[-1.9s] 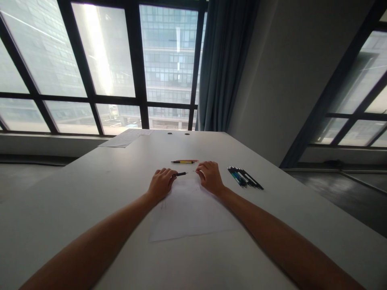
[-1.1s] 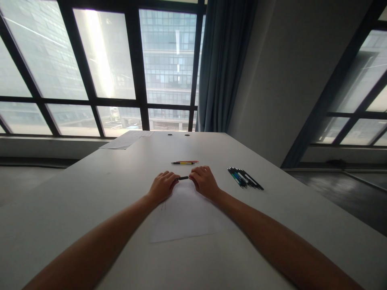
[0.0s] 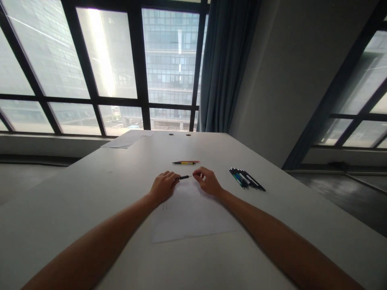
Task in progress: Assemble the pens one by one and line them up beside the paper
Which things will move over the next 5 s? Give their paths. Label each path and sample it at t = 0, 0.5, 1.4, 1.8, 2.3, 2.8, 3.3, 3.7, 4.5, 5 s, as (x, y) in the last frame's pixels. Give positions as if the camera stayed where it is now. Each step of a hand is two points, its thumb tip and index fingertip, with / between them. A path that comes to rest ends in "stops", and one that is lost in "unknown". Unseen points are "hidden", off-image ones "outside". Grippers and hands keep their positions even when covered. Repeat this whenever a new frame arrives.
black pen: (180, 178) (182, 179) (182, 180) (182, 180) (183, 180) (184, 179) (183, 176) (188, 177) (202, 178) (201, 179)
left hand: (178, 180)/(180, 178) (180, 181)/(182, 179) (180, 181)/(181, 179) (180, 182)/(182, 179) (180, 182)/(182, 180) (182, 181)/(183, 180) (182, 182)/(182, 173) (181, 184)/(183, 180) (181, 183)/(180, 186) (180, 183)/(181, 186)
right hand: (195, 176)/(193, 175) (192, 179)/(190, 177) (191, 180)/(191, 179) (191, 179)/(191, 180) (191, 179)/(192, 181) (192, 177)/(194, 183) (186, 183)/(181, 176) (194, 174)/(191, 171) (187, 187)/(196, 186) (184, 192)/(195, 186)

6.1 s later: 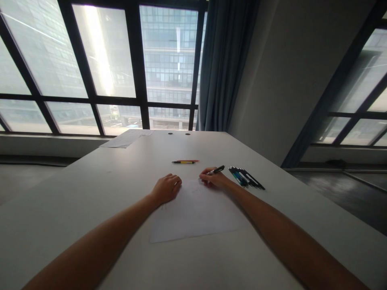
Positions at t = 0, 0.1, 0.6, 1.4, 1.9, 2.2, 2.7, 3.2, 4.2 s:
black pen: (213, 172) (214, 172) (215, 172) (204, 175) (193, 177) (192, 177) (194, 175) (252, 163) (260, 179)
left hand: (180, 183)/(180, 186) (180, 183)/(180, 185) (180, 183)/(180, 186) (183, 184)/(186, 177) (188, 194)/(192, 181) (188, 191)/(193, 185) (179, 185)/(192, 181) (178, 187)/(185, 187) (179, 186)/(185, 187)
right hand: (199, 175)/(201, 178) (201, 178)/(203, 179) (204, 178)/(206, 179) (200, 172)/(194, 163) (196, 171)/(191, 163) (194, 171)/(191, 164) (196, 166)/(194, 164) (246, 162)/(247, 157) (196, 165)/(194, 162)

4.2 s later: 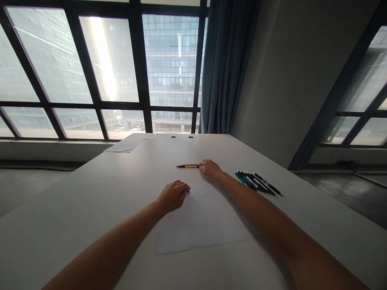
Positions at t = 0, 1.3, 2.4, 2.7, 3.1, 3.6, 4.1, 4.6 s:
yellow and black pen: (189, 166) (177, 170) (195, 180) (194, 180) (191, 179) (194, 180) (187, 184) (186, 184)
left hand: (184, 191)/(190, 192) (176, 165)/(178, 167) (188, 182)/(188, 180) (188, 181)/(189, 180) (182, 176)/(184, 178) (188, 181)/(187, 180) (190, 184)/(192, 182) (186, 184)/(188, 182)
right hand: (200, 169)/(198, 166) (198, 185)/(198, 185) (205, 180)/(204, 179) (203, 180)/(202, 179) (203, 176)/(203, 182) (206, 173)/(205, 182) (200, 176)/(201, 188) (195, 183)/(196, 181)

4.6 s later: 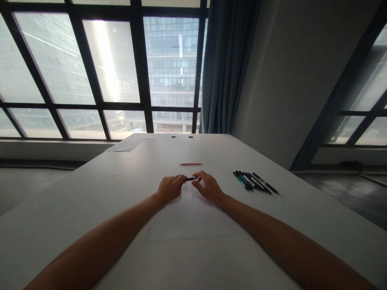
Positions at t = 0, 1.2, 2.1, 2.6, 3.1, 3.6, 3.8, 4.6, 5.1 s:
yellow and black pen: (182, 180) (181, 182) (180, 181) (180, 182) (177, 180) (173, 181) stops
thin dark ink refill: hidden hidden (195, 179) (195, 180) (192, 179) (188, 178) (187, 178) (190, 182) (192, 180)
small pen tip cone: (197, 178) (196, 179) (207, 178) hidden hidden hidden hidden hidden hidden
left hand: (184, 181)/(186, 180) (183, 182)/(185, 181) (183, 182)/(185, 181) (183, 183)/(185, 182) (182, 181)/(183, 180) (186, 180)/(178, 181) stops
right hand: (192, 180)/(193, 179) (197, 179)/(196, 178) (209, 180)/(205, 178) (207, 176)/(202, 174) (200, 179)/(198, 180) (201, 179)/(200, 179) (205, 176)/(205, 177) (195, 184)/(194, 182) (200, 181)/(200, 181)

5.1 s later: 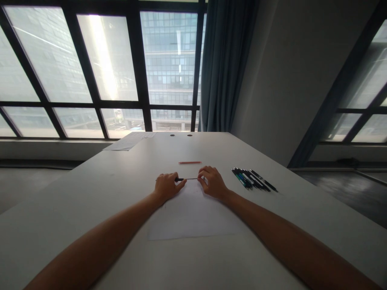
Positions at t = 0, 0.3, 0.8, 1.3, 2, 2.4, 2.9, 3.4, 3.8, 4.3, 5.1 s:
thin dark ink refill: (191, 179) (192, 177) (193, 177) (198, 171) (198, 180) (199, 180) (197, 181) (195, 175) (193, 176) stops
left hand: (185, 180)/(177, 182) (184, 179)/(176, 182) (184, 178)/(176, 181) (183, 176)/(175, 180) (177, 183)/(184, 180) (173, 175)/(179, 174) (182, 179)/(183, 180) (179, 176)/(182, 177) (180, 177)/(182, 177) (179, 174)/(182, 170) (182, 180)/(189, 178)
right hand: (199, 179)/(199, 180) (202, 178)/(201, 178) (203, 177)/(202, 178) (207, 174)/(206, 175) (207, 174)/(206, 176) (207, 174)/(206, 175) (202, 181)/(202, 183) (203, 175)/(202, 177) (201, 176)/(199, 179) (202, 178)/(201, 176) (198, 175)/(197, 178)

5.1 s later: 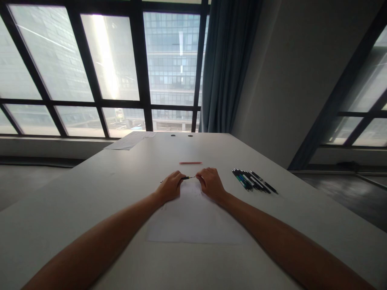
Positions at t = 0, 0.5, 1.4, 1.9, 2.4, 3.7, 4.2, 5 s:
small pen tip cone: hidden hidden (203, 176) (199, 177) (196, 179) (193, 180) hidden hidden
right hand: (198, 176)/(197, 179) (193, 178)/(192, 180) (206, 176)/(202, 175) (201, 179)/(197, 177) (198, 180)/(195, 179) (196, 181)/(194, 180) (194, 178)/(194, 183) (194, 181)/(195, 181)

